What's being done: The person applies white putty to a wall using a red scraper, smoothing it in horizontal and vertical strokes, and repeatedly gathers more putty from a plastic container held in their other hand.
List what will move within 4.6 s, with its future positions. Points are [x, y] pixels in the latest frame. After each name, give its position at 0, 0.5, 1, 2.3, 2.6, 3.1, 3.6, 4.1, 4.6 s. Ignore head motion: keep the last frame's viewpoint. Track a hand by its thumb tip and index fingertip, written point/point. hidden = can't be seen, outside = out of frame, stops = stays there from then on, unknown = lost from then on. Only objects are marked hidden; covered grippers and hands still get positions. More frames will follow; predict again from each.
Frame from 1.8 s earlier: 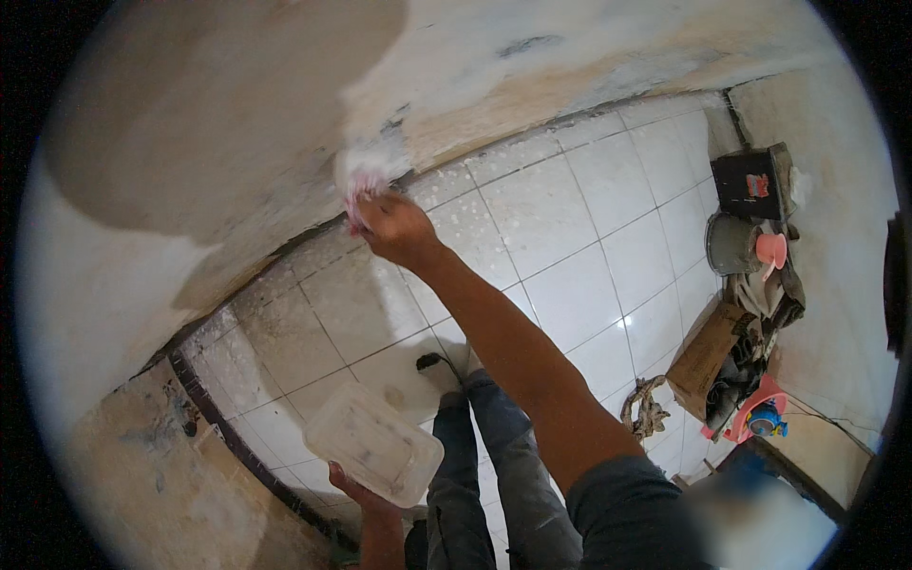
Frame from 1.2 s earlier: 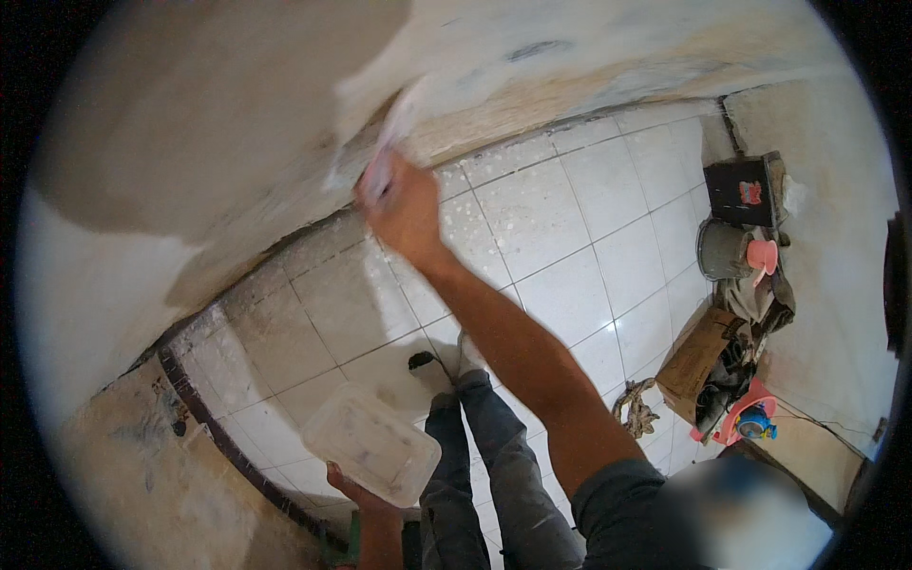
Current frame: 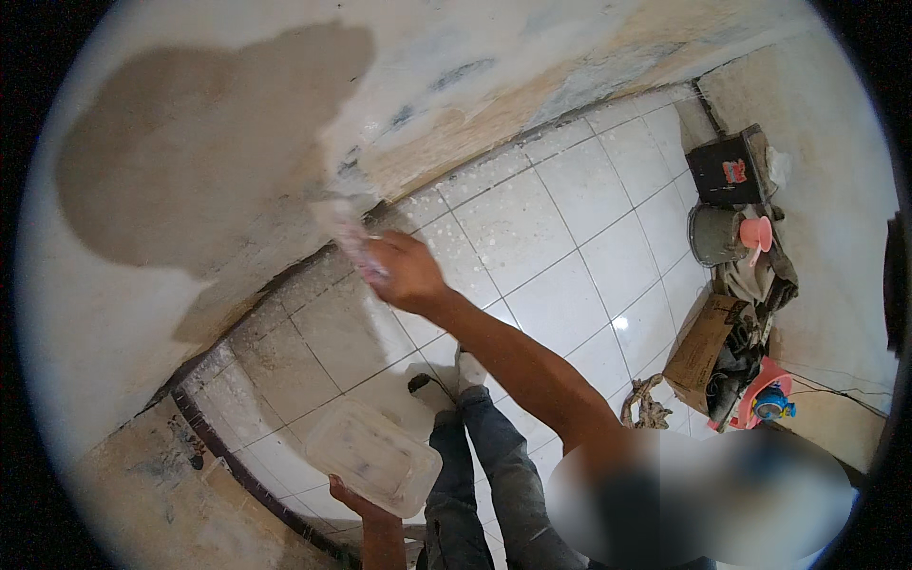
red putty scraper: [352, 239] [351, 214] [432, 135] [404, 225] [550, 99] [509, 113] [481, 146] [503, 167] [556, 127]
clear plastic putty container: [372, 456] [374, 454] [385, 443] [382, 445] [386, 440] [404, 417] [434, 392] [429, 396] [418, 405]
left hand: [324, 472]/[343, 432] [332, 474]/[348, 437] [343, 467]/[361, 428] [342, 465]/[354, 431] [347, 460]/[362, 425] [365, 437]/[380, 401] [390, 405]/[410, 369] [389, 410]/[400, 376] [371, 416]/[389, 377]
right hand: [363, 260]/[366, 242] [346, 236]/[353, 214] [411, 162]/[422, 151] [415, 232]/[414, 220] [530, 116]/[533, 117] [495, 134]/[503, 125] [478, 166]/[482, 153] [509, 180]/[513, 172] [570, 134]/[574, 135]

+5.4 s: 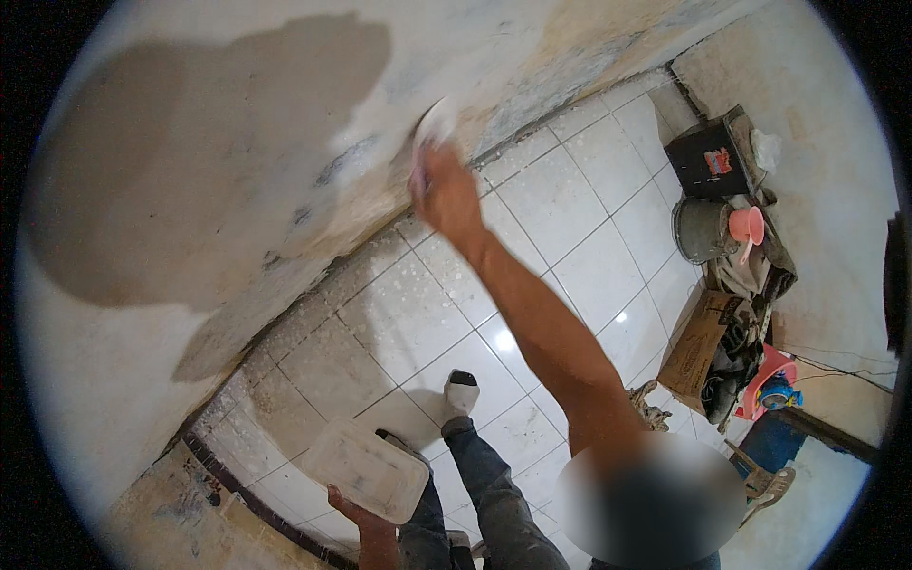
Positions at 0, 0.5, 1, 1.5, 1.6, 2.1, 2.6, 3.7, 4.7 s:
red putty scraper: [429, 138] [503, 105] [526, 56] [533, 100] [514, 86] [426, 178] [272, 338] [254, 284] [383, 180]
clear plastic putty container: [366, 469] [365, 478] [358, 492] [353, 496] [357, 495] [340, 512] [336, 515] [323, 521] [323, 519]
left hand: [328, 488]/[344, 448] [331, 498]/[345, 456] [322, 502]/[336, 468] [319, 517]/[335, 476] [321, 517]/[334, 477] [306, 531]/[319, 489] [303, 531]/[313, 497] [296, 529]/[306, 507] [292, 538]/[301, 501]
right hand: [425, 169]/[433, 157] [492, 135]/[503, 132] [499, 100]/[515, 90] [520, 115]/[531, 130] [493, 113]/[508, 118] [425, 201]/[425, 194] [281, 354]/[280, 337] [258, 319]/[262, 315] [366, 230]/[381, 228]

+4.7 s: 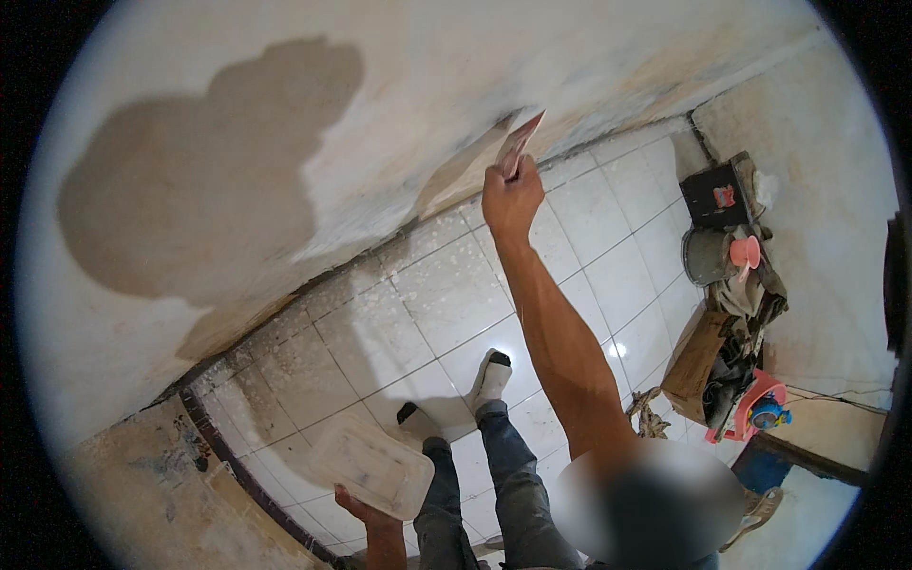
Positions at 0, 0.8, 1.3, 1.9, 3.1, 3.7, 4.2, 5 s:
clear plastic putty container: [372, 466] hidden hidden hidden hidden hidden hidden [828, 486]

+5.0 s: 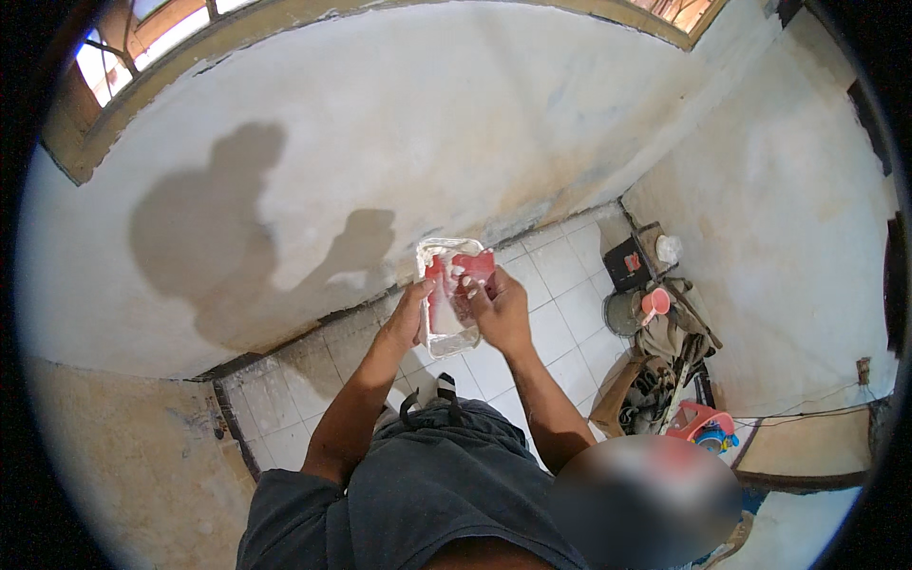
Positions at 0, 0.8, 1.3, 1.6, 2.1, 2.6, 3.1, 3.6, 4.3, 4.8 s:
red putty scraper: [457, 286] [467, 301] [436, 285] [430, 278] [439, 284] [419, 279] [407, 274] [404, 270] [410, 279] [398, 281]
clear plastic putty container: [449, 298] [411, 335] [396, 360] [389, 358] [388, 361] [385, 363] [385, 363] [383, 365] stops
left hand: [427, 279]/[448, 273] [393, 332]/[406, 327] [380, 360]/[386, 358] [372, 358]/[378, 355] [368, 361]/[376, 359] [367, 363]/[373, 359] [367, 363]/[374, 359] [367, 362]/[374, 360] [367, 365]/[375, 361] [367, 370]/[373, 366]
right hand: [473, 282]/[474, 279] [478, 307]/[475, 307] [437, 289]/[436, 288] [432, 275]/[431, 277] [437, 292]/[438, 289] [421, 290]/[421, 284] [407, 284]/[409, 280] [404, 281]/[406, 284] [419, 287]/[417, 283] [404, 290]/[404, 288]

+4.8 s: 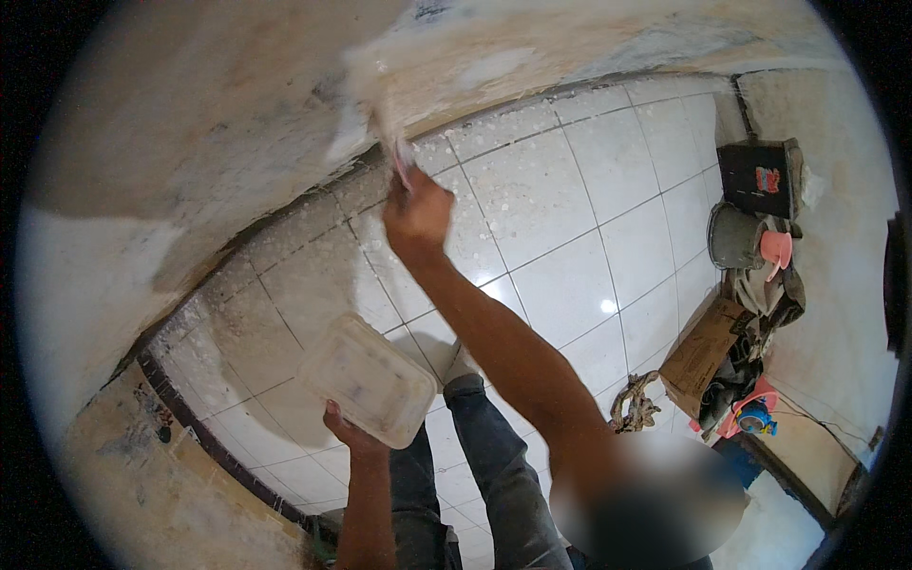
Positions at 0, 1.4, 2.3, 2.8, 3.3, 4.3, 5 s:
red putty scraper: [396, 142] [479, 88] [387, 127] [595, 58] [601, 54] [632, 69] [638, 64]
clear plastic putty container: [368, 380] [357, 409] [349, 413] [380, 387] [414, 359] [425, 352] [420, 351]
left hand: [328, 400]/[344, 360] [317, 436]/[328, 394] [310, 438]/[323, 393] [339, 414]/[355, 372] [372, 381]/[383, 336] [386, 369]/[394, 328] [386, 368]/[390, 330]
right hand: [413, 169]/[414, 161] [461, 118]/[466, 124] [389, 169]/[392, 168] [565, 80]/[564, 85] [571, 81]/[586, 74] [606, 77]/[603, 81] [632, 86]/[628, 82]

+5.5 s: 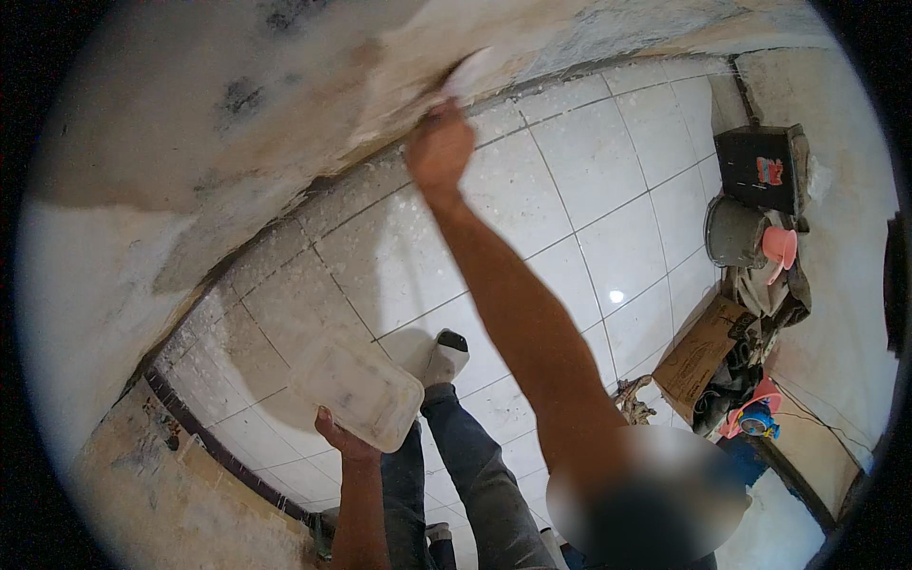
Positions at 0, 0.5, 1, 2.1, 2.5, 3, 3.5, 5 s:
red putty scraper: [462, 80] [487, 71] [493, 73] [441, 402] outside outside outside outside
clear plastic putty container: [355, 389] [348, 393] [347, 397] [243, 436] [197, 536] [195, 559] [201, 562] [241, 536]
left hand: [314, 411]/[331, 368] [313, 415]/[331, 376] [312, 413]/[326, 380] [199, 464]/[227, 400] [152, 543]/[171, 471] [145, 559]/[160, 491] [154, 569]/[171, 492] [159, 499]/[207, 485]
right hand: [424, 132]/[429, 122] [451, 108]/[463, 98] [470, 100]/[476, 98] [480, 436]/[481, 404] outside outside outside outside/[231, 561]

